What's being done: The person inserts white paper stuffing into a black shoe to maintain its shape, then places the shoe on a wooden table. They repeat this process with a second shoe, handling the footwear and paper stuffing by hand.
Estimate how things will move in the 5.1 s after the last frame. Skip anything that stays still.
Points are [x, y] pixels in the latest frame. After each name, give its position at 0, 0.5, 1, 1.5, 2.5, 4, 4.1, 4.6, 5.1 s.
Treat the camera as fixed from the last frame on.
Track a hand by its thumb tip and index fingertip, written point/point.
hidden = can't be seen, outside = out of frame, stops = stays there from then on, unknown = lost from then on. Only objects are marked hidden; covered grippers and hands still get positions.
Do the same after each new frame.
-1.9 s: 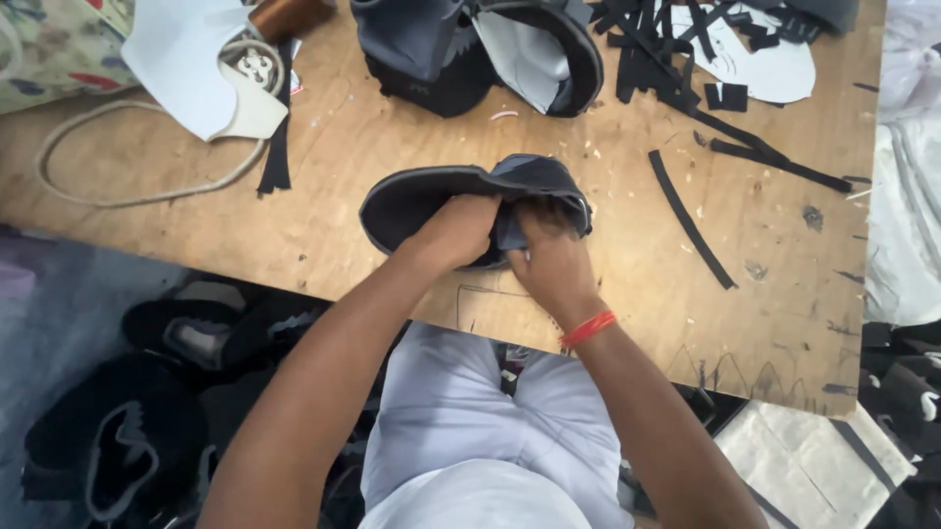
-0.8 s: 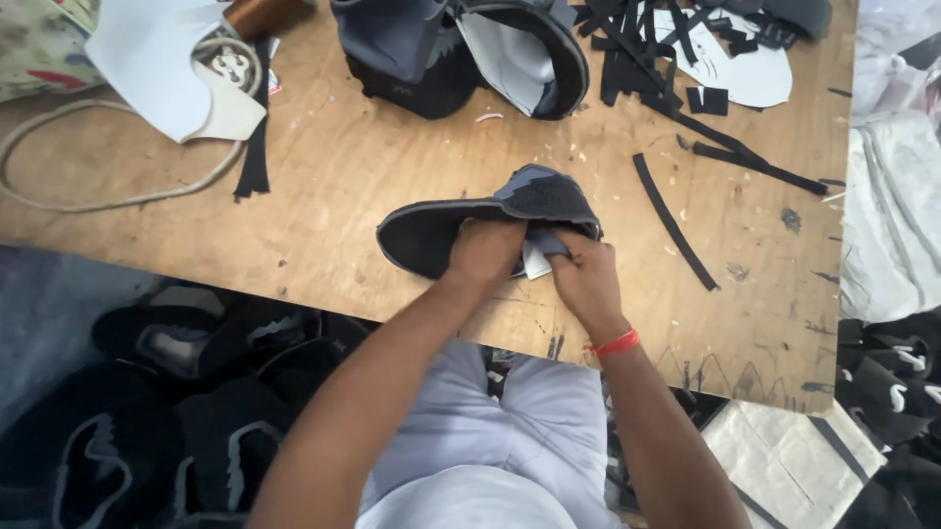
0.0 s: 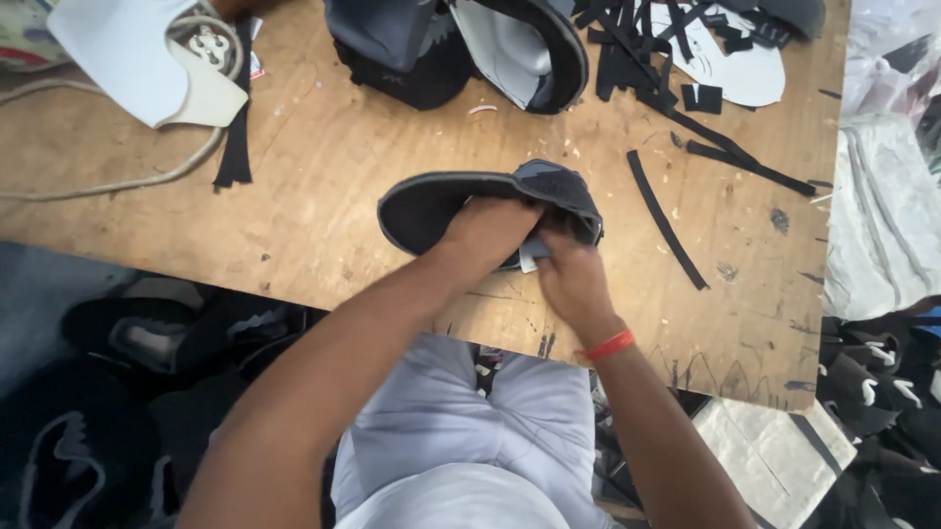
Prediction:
black and grey shoe upper: [493, 198] [484, 199] [492, 194] [482, 223] [501, 234] [564, 216] [566, 218] [562, 219] [551, 217]
left hand: [528, 219]/[533, 211] [508, 222]/[518, 215] [518, 207]/[529, 191] [484, 259]/[488, 245] [495, 302]/[500, 269] [529, 269]/[516, 205] [521, 259]/[510, 206] [508, 250]/[506, 214] [496, 236]/[502, 202]
right hand: [544, 254]/[538, 235] [541, 227]/[540, 220] [533, 251]/[529, 232] [530, 279]/[520, 244] [506, 269]/[506, 251] [535, 219]/[522, 194] [545, 223]/[527, 193] [540, 222]/[534, 201] [546, 240]/[528, 213]

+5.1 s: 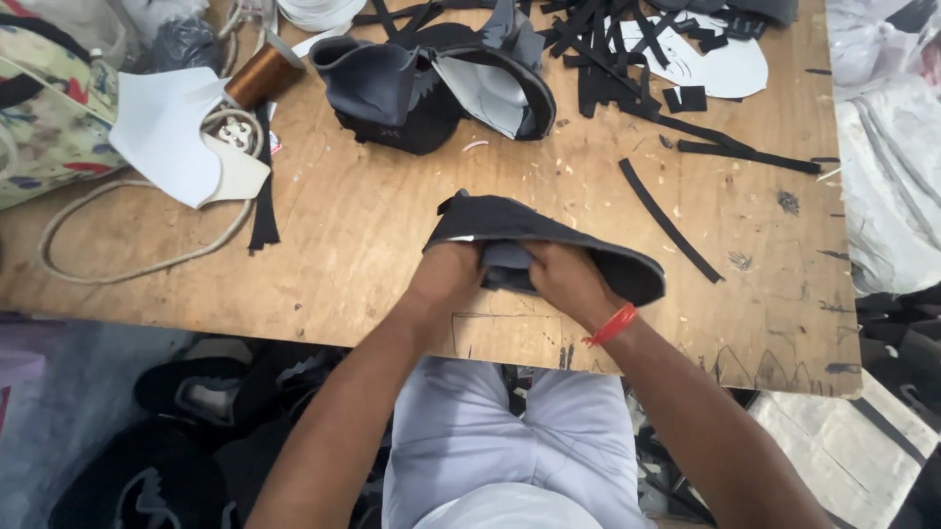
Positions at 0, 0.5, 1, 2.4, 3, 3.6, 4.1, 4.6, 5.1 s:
black and grey shoe upper: [537, 235] [546, 230] [551, 234] [546, 252] [559, 248] [517, 299] hidden hidden hidden
black and grey shoe upper: [496, 91] [496, 91] [496, 91] [496, 91] [496, 91] [496, 91] outside outside [540, 350]
left hand: [488, 259]/[490, 228] [498, 241]/[492, 234] [499, 261]/[491, 252] [529, 330]/[508, 258] [530, 359]/[530, 295] [476, 299]/[524, 254] outside outside [483, 448]/[506, 428]
right hand: [534, 257]/[514, 234] [507, 242]/[518, 215] [517, 237]/[515, 216] [545, 283]/[528, 263] [536, 273]/[526, 251] [497, 361]/[456, 352] [553, 325]/[539, 320] [530, 335]/[523, 336] [596, 321]/[577, 276]

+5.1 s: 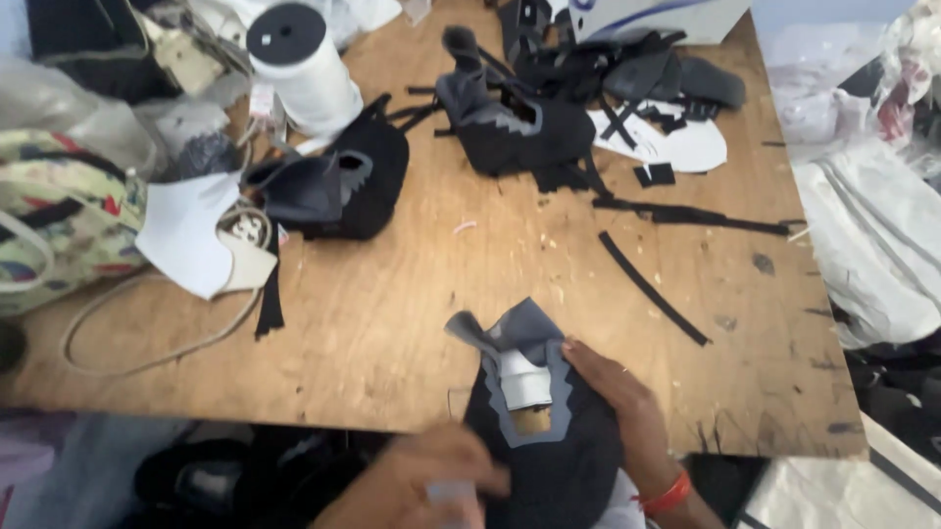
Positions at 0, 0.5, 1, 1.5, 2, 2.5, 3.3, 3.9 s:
black and grey shoe upper: [537, 419] [558, 500] [580, 512] [502, 318] [515, 285] [536, 296] [539, 263] [540, 275]
left hand: [481, 519]/[502, 498] [489, 331]/[494, 281] [520, 348]/[544, 337] [508, 364]/[515, 336] [490, 340]/[495, 308] [513, 337]/[518, 325] [543, 348]/[530, 306] [540, 339]/[533, 320]
right hand: [591, 389]/[570, 346] [610, 471]/[588, 427] [616, 426]/[582, 382] [568, 337]/[565, 322] [536, 317]/[534, 290] [541, 325]/[543, 307] [543, 295]/[547, 297] [548, 320]/[554, 321]

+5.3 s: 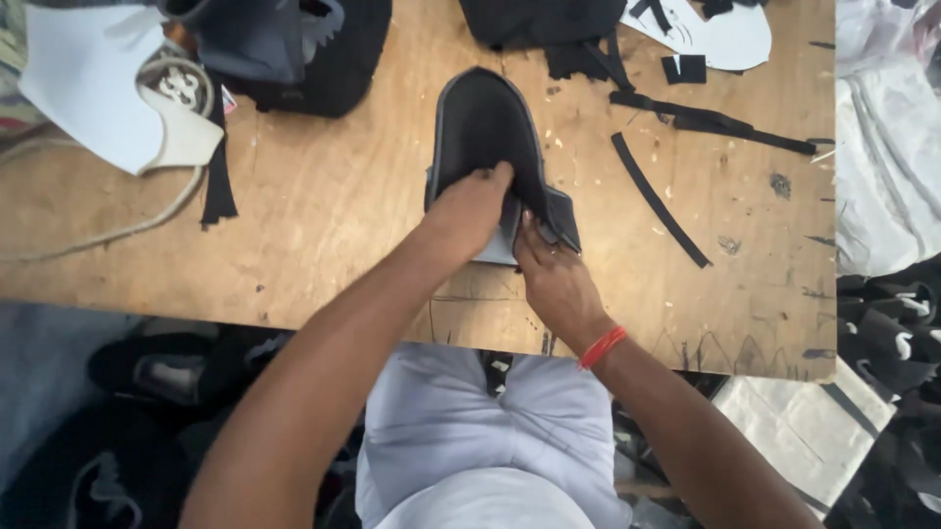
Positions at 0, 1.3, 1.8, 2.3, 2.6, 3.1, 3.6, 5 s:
black and grey shoe upper: [493, 165] [509, 203] [520, 225] [528, 214] [527, 212] [434, 217] [435, 236] [462, 222]
left hand: [497, 193]/[501, 177] [494, 235]/[507, 203] [518, 270]/[500, 225] [490, 287]/[495, 279] [495, 277]/[513, 251] [456, 219]/[457, 214] [448, 262]/[471, 222] [490, 229]/[495, 209]
right hand: [534, 266]/[522, 231] [529, 259]/[517, 217] [535, 272]/[522, 221] [524, 262]/[523, 236] [538, 230]/[533, 210] [483, 258]/[486, 235] [507, 252]/[489, 227] [493, 268]/[496, 254]

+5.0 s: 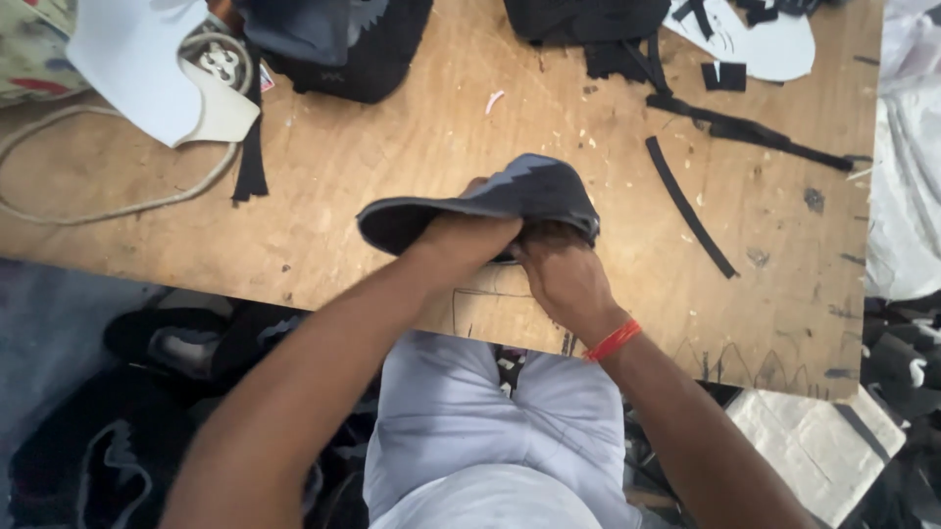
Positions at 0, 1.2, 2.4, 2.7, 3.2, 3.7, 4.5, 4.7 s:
black and grey shoe upper: [488, 206] [481, 234] [452, 239] [499, 175] [525, 219] [542, 219] [549, 209] [551, 210]
left hand: [516, 214]/[522, 195] [486, 259]/[484, 207] [511, 303]/[517, 259] [505, 254]/[469, 200] [476, 245]/[492, 215] [489, 235]/[486, 221] [492, 248]/[496, 230] [503, 235]/[495, 227]
right hand: [517, 253]/[521, 240] [491, 299]/[509, 240] [505, 231]/[491, 178] [529, 251]/[527, 246] [519, 236]/[505, 212] [498, 256]/[506, 203] [524, 222]/[522, 190] [534, 208]/[527, 186]

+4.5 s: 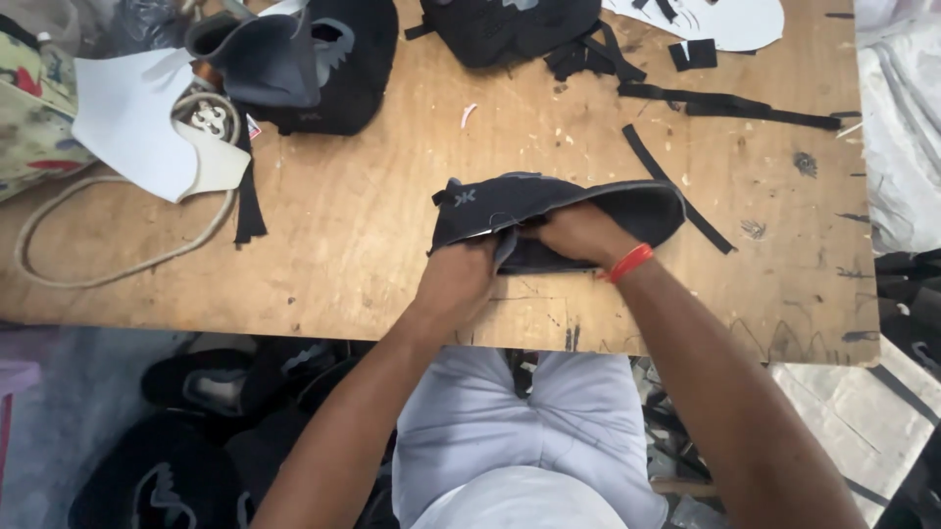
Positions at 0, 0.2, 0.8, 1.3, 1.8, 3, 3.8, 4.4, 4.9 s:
black and grey shoe upper: [547, 213] [549, 213] [557, 215] [555, 241] [556, 221] outside stops
black and grey shoe upper: [510, 28] [510, 28] [510, 28] [510, 28] [510, 28] [510, 28] outside [498, 331] [592, 323]
left hand: [491, 259]/[492, 242] [499, 245]/[491, 238] [502, 279]/[503, 237] [539, 316]/[516, 248] [541, 321]/[525, 250] [428, 282]/[432, 268] [434, 252]/[420, 247] [495, 386]/[514, 312] [532, 360]/[541, 332]
right hand: [518, 231]/[513, 199] [527, 215]/[518, 195] [528, 223]/[520, 201] [544, 258]/[533, 238] [545, 237]/[533, 213] [534, 138]/[529, 139] outside [620, 318]/[605, 264] [643, 339]/[631, 275]

